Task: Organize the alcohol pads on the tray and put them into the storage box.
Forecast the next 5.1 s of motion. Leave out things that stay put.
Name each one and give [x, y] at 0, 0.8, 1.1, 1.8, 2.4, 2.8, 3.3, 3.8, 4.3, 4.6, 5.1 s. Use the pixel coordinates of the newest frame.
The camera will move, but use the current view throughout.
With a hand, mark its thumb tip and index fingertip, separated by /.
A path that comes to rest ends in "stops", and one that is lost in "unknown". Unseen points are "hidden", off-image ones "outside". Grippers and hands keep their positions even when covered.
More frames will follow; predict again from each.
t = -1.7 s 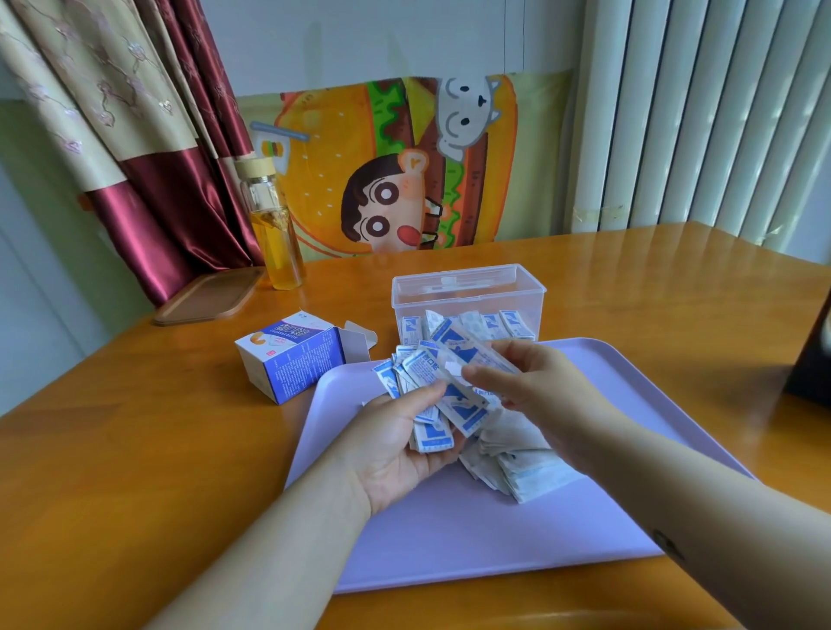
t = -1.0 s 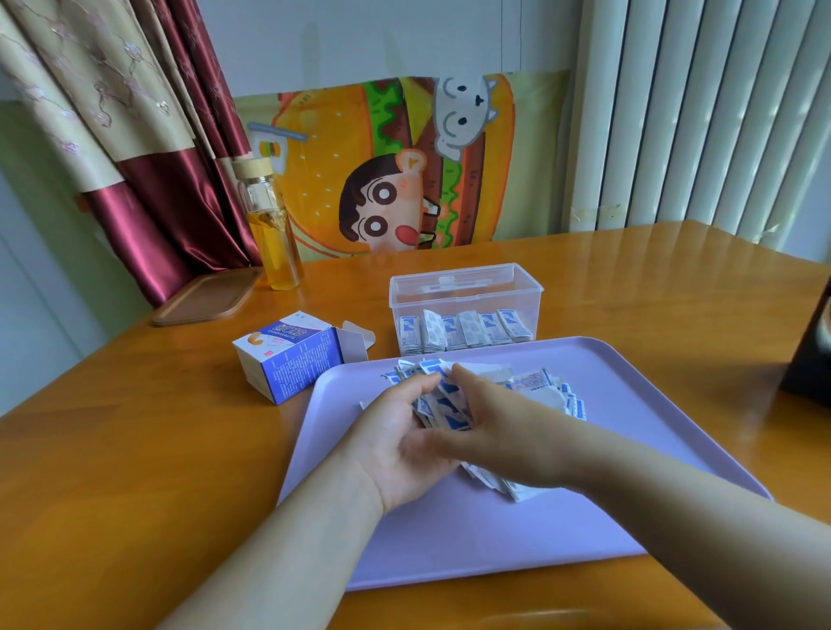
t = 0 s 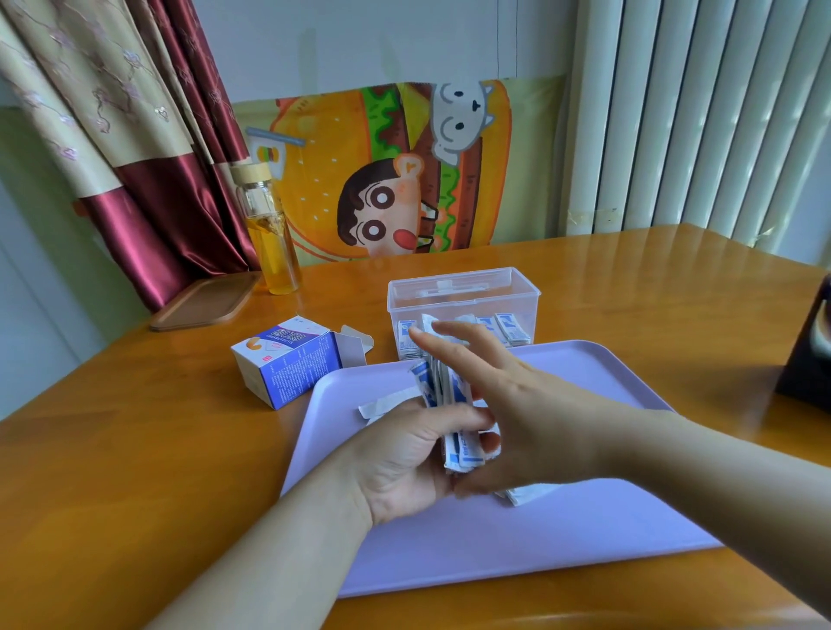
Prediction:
stack of blue and white packets: [452, 416] [464, 408] [468, 407] [468, 373] [462, 344] [465, 238] [489, 264] [515, 309] [511, 319] stops
left hand: [507, 423]/[517, 398] [502, 425]/[511, 411] [506, 415]/[509, 400] [502, 396]/[491, 398] [488, 368]/[505, 375] [469, 233]/[475, 250] [489, 267]/[491, 270] [507, 308]/[509, 312] [508, 302]/[511, 312] [503, 293]/[500, 297] [475, 340]/[490, 333]
right hand: [460, 494]/[410, 331] [449, 497]/[404, 384] [461, 502]/[401, 364] [451, 337]/[435, 337] [464, 323]/[465, 315] [466, 214]/[467, 204] [497, 233]/[497, 221] [507, 254]/[507, 248] [507, 256]/[507, 248] [517, 255]/[515, 246] [506, 361]/[495, 352]

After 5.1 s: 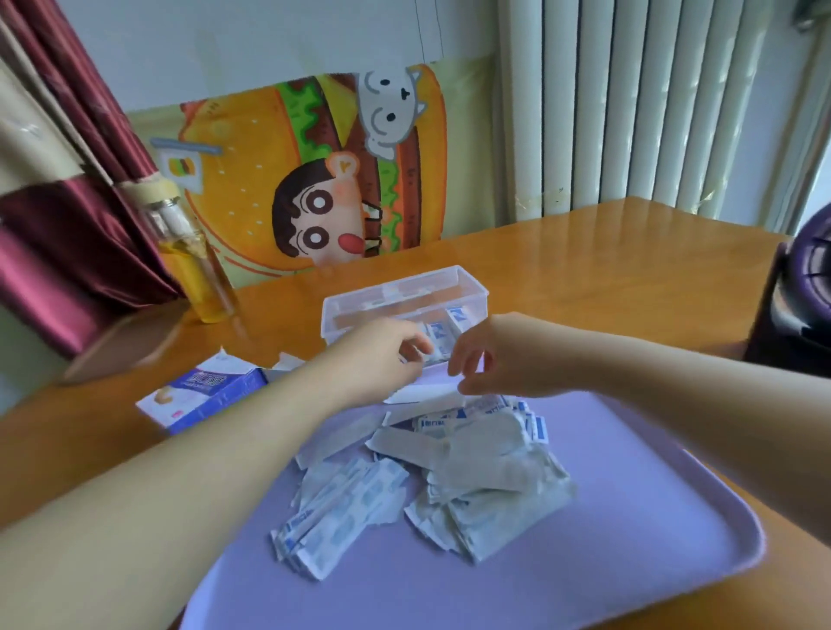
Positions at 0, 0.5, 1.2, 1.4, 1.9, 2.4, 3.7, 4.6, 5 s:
stack of blue and white packets: hidden [426, 402] [377, 386] [350, 393] [320, 400] [305, 402] [305, 377] [323, 371] [340, 387]
small stack of pale patterned packets: hidden hidden hidden [396, 391] hidden hidden hidden [300, 422] [300, 422]
left hand: [419, 361]/[436, 350] [408, 414]/[424, 404] [361, 394]/[377, 392] [332, 395]/[351, 387] [304, 402]/[321, 393] [288, 405]/[307, 393] [315, 370]/[328, 350] [335, 337]/[352, 342] [347, 347]/[380, 357]
right hand: [455, 383]/[443, 372] [447, 382]/[451, 380] [448, 374]/[442, 378] [438, 377]/[426, 375] [363, 431]/[347, 411] [349, 428]/[344, 421] [379, 476]/[374, 412] [346, 343]/[349, 350] [381, 355]/[317, 388]

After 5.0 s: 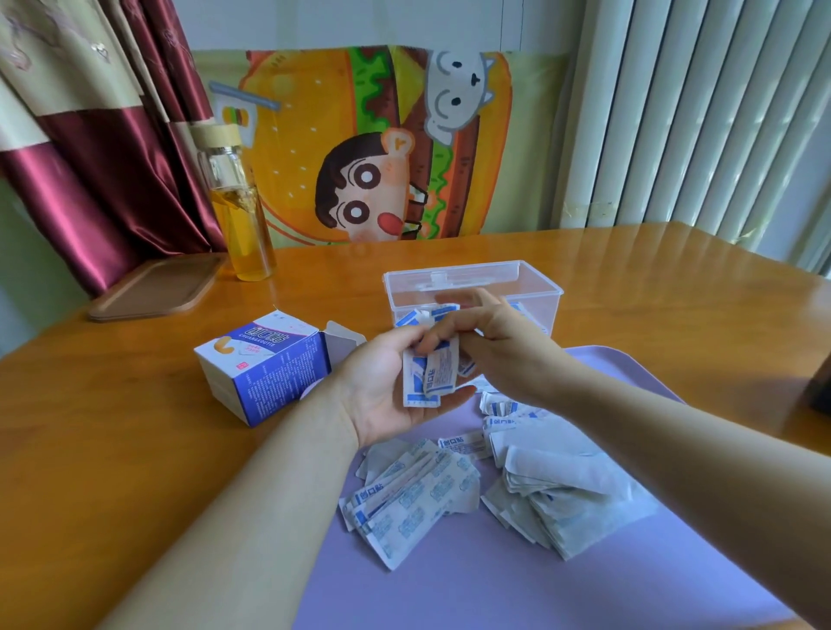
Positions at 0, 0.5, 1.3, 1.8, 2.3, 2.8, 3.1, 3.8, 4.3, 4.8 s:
stack of blue and white packets: [426, 360] [406, 343] [378, 337] [369, 339] [365, 327] [370, 329] [385, 337] [401, 334] [381, 331] [373, 331]
left hand: [434, 322]/[470, 337] [433, 310]/[447, 313] [396, 306]/[413, 304] [394, 288]/[411, 315] [401, 312]/[388, 317] [404, 311]/[393, 328] [424, 334]/[410, 340] [430, 339]/[419, 341] [410, 321]/[406, 330] [398, 319]/[406, 326]
right hand: [465, 334]/[414, 357] [448, 299]/[428, 294] [419, 491]/[418, 467] [453, 353]/[479, 364] [474, 338]/[478, 355] [473, 319]/[474, 339] [464, 342]/[470, 352] [457, 340]/[452, 333] [439, 384]/[441, 374] [421, 426]/[442, 445]

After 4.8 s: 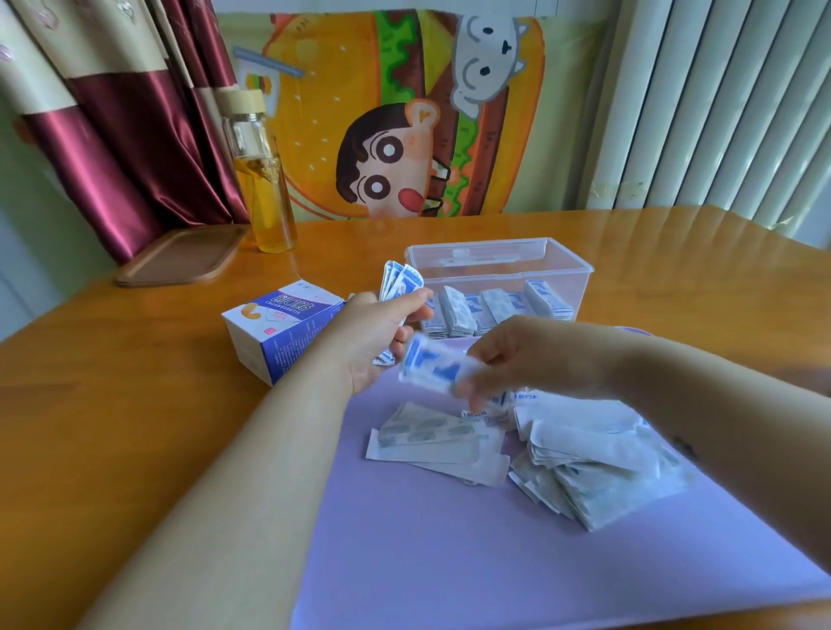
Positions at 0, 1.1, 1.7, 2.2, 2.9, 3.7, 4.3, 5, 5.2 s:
stack of blue and white packets: [399, 301] [368, 266] [375, 306] [433, 300] [466, 327] [553, 152] [537, 259] [537, 290] [537, 290]
left hand: [425, 291]/[433, 298] [372, 235]/[386, 231] [380, 269]/[390, 279] [450, 302]/[458, 289] [492, 323]/[493, 332] [515, 184]/[504, 211] [512, 273]/[510, 278] [501, 278]/[511, 276] [498, 266]/[500, 279]
right hand: [448, 396]/[468, 415] [430, 429]/[426, 406] [500, 355]/[499, 332] [421, 293]/[428, 265] [446, 409]/[416, 272] [532, 172]/[538, 164] [523, 257]/[514, 259] [514, 270]/[505, 269] [511, 255]/[509, 259]

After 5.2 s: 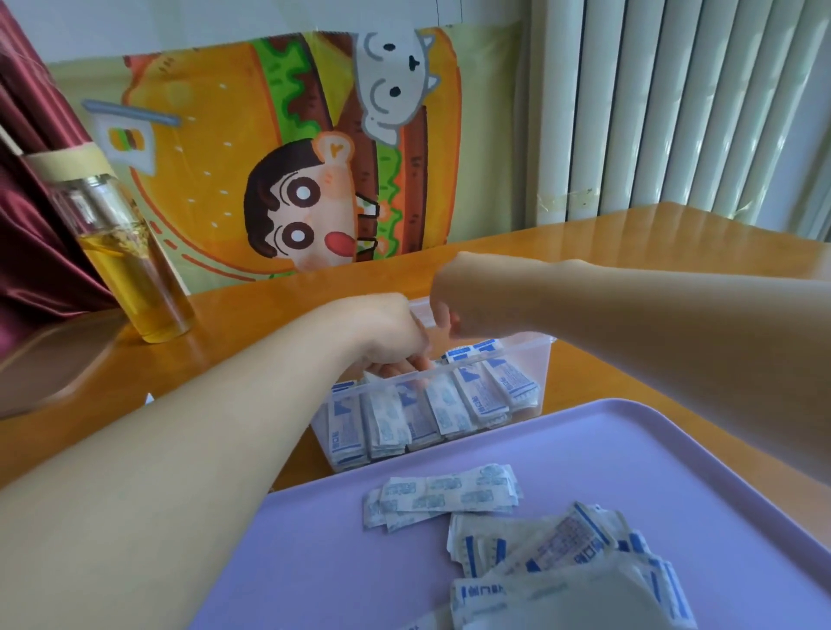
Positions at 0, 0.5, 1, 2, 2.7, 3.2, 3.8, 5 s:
small stack of pale patterned packets: [444, 495] [444, 495] [435, 499] [427, 494] [420, 292] [448, 399] [441, 399] [441, 399]
large pile of white packets: [567, 574] [567, 574] [567, 574] [567, 574] [567, 574] [567, 574] [567, 574] [543, 577]
left hand: [428, 338]/[433, 355] [364, 398]/[385, 411] [401, 502]/[423, 456] [397, 489]/[414, 467] [422, 289]/[434, 311] [421, 352]/[438, 350] [400, 320]/[409, 305] outside
right hand: [444, 318]/[445, 320] [450, 489]/[444, 461] [454, 514]/[434, 474] [441, 492]/[424, 484] [430, 267]/[405, 244] [428, 350]/[411, 339] [424, 300]/[415, 293] outside/[405, 611]

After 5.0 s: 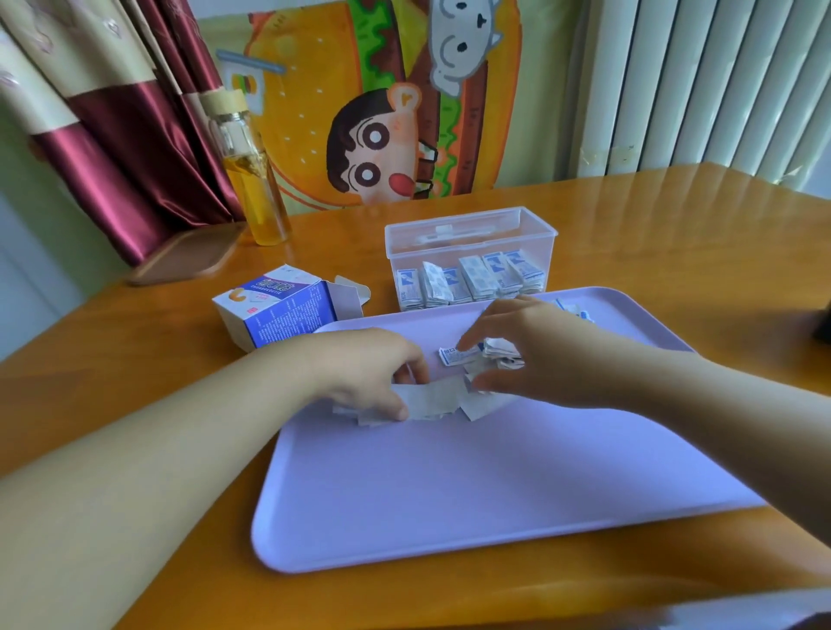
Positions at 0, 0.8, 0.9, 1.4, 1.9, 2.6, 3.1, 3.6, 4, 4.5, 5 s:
bunch of white wrapped packets: [413, 401] [440, 266] [442, 270] [397, 280] [369, 300] [320, 275] [391, 311] [305, 254] [355, 292] [401, 307] [394, 278]
few blue and white packets: hidden hidden hidden hidden [400, 290] [396, 341] [380, 350] stops
left hand: [417, 404]/[432, 377] [425, 271]/[405, 199] [424, 266]/[416, 235] [419, 282]/[442, 271] [393, 283]/[402, 281] [350, 268]/[356, 270] [413, 319]/[419, 321] [327, 247]/[337, 244] [381, 273]/[392, 278] [430, 317]/[434, 325] [410, 294]/[421, 296]
right hand: [466, 376]/[447, 341] [434, 289]/[428, 296] [437, 286]/[427, 299] [421, 298]/[435, 329] [389, 284]/[403, 301] [391, 327]/[390, 306] [394, 281]/[400, 299] [441, 259]/[435, 241] [369, 326]/[381, 216] [390, 368]/[364, 234] [397, 278]/[384, 222]

